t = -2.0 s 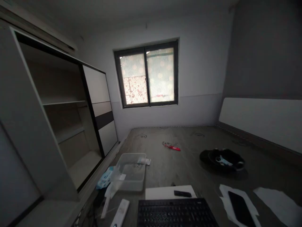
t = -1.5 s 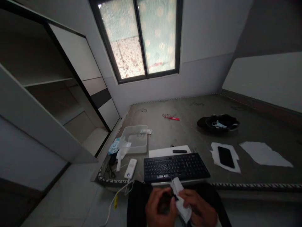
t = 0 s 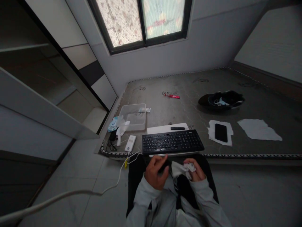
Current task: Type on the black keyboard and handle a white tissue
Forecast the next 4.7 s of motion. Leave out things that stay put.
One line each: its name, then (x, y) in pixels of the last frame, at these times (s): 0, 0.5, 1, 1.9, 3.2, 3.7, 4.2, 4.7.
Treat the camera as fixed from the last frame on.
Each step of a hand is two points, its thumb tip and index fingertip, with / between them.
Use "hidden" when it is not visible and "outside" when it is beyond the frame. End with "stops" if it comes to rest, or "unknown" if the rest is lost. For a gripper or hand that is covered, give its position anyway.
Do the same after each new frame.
white tissue: (182, 170) (179, 165) (177, 161) (175, 155) (170, 148) (169, 150) hidden hidden
long black spacebar keycap: (167, 164) (165, 162) (163, 159) (161, 152) (160, 150) (161, 151) stops
left hand: (166, 167)/(167, 155) (169, 167)/(165, 149) (158, 160)/(157, 160) (153, 152)/(153, 152) (154, 150)/(152, 148) (154, 150)/(154, 151) (156, 149)/(154, 151) (157, 161)/(156, 150)
right hand: (186, 165)/(183, 164) (171, 161)/(171, 160) (170, 156)/(171, 157) (168, 153)/(169, 153) (167, 148)/(168, 151) (167, 149)/(167, 151) (168, 149)/(167, 149) (168, 157)/(166, 150)

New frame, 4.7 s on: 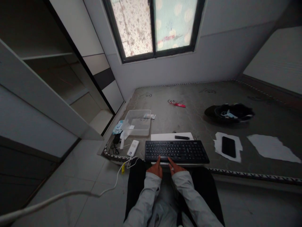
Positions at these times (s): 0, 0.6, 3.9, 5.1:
left hand: (159, 168)/(159, 157) (159, 169)/(157, 156) (181, 139)/(180, 136) unknown
right hand: (171, 166)/(169, 158) (171, 167)/(169, 158) (203, 151)/(201, 152) unknown

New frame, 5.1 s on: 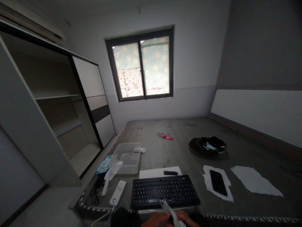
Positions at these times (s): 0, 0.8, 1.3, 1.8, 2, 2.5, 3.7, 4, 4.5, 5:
white tissue: hidden hidden (174, 226) (173, 223) (173, 222) (176, 223) outside outside outside outside
short black keycap: hidden hidden (165, 221) (162, 220) (165, 221) (165, 224) (159, 226) outside outside outside

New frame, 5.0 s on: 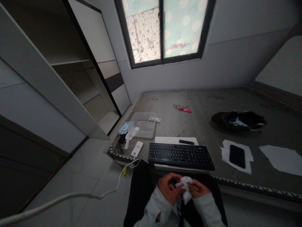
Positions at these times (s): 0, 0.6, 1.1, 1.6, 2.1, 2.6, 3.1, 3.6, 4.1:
white tissue: (186, 188) (185, 188) (185, 189) (180, 187) (181, 187) (181, 185) (185, 182) (193, 189) (186, 192)
short black keycap: (176, 183) hidden hidden hidden (173, 181) (174, 180) (175, 180) (170, 176) (172, 166)
left hand: (185, 189)/(182, 180) (179, 186)/(183, 186) (182, 186)/(184, 189) (175, 182)/(179, 182) (174, 181)/(178, 179) (183, 187)/(180, 183) (180, 182)/(176, 178) (175, 177)/(173, 175) (173, 167)/(172, 166)
right hand: (186, 183)/(185, 185) (185, 184)/(185, 184) (185, 184)/(186, 188) (182, 185)/(180, 182) (183, 182)/(182, 180) (183, 182)/(182, 182) (188, 177)/(185, 176) (192, 184)/(193, 183) (185, 189)/(183, 188)

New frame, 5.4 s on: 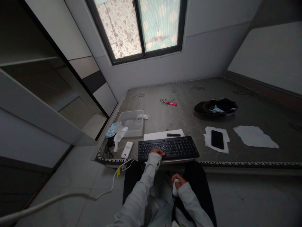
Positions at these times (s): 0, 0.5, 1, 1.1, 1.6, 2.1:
white tissue: (176, 186) (178, 187) (175, 186) (176, 187) (181, 189) (184, 191)
left hand: (164, 155)/(163, 155) (164, 156)/(163, 155) (163, 157)/(162, 155) (162, 157)/(161, 155) (164, 162)/(165, 156) (162, 163)/(163, 157)
right hand: (175, 183)/(173, 182) (177, 184)/(175, 182) (175, 183)/(173, 182) (175, 183)/(173, 182) (180, 185)/(179, 183) (184, 188)/(182, 187)

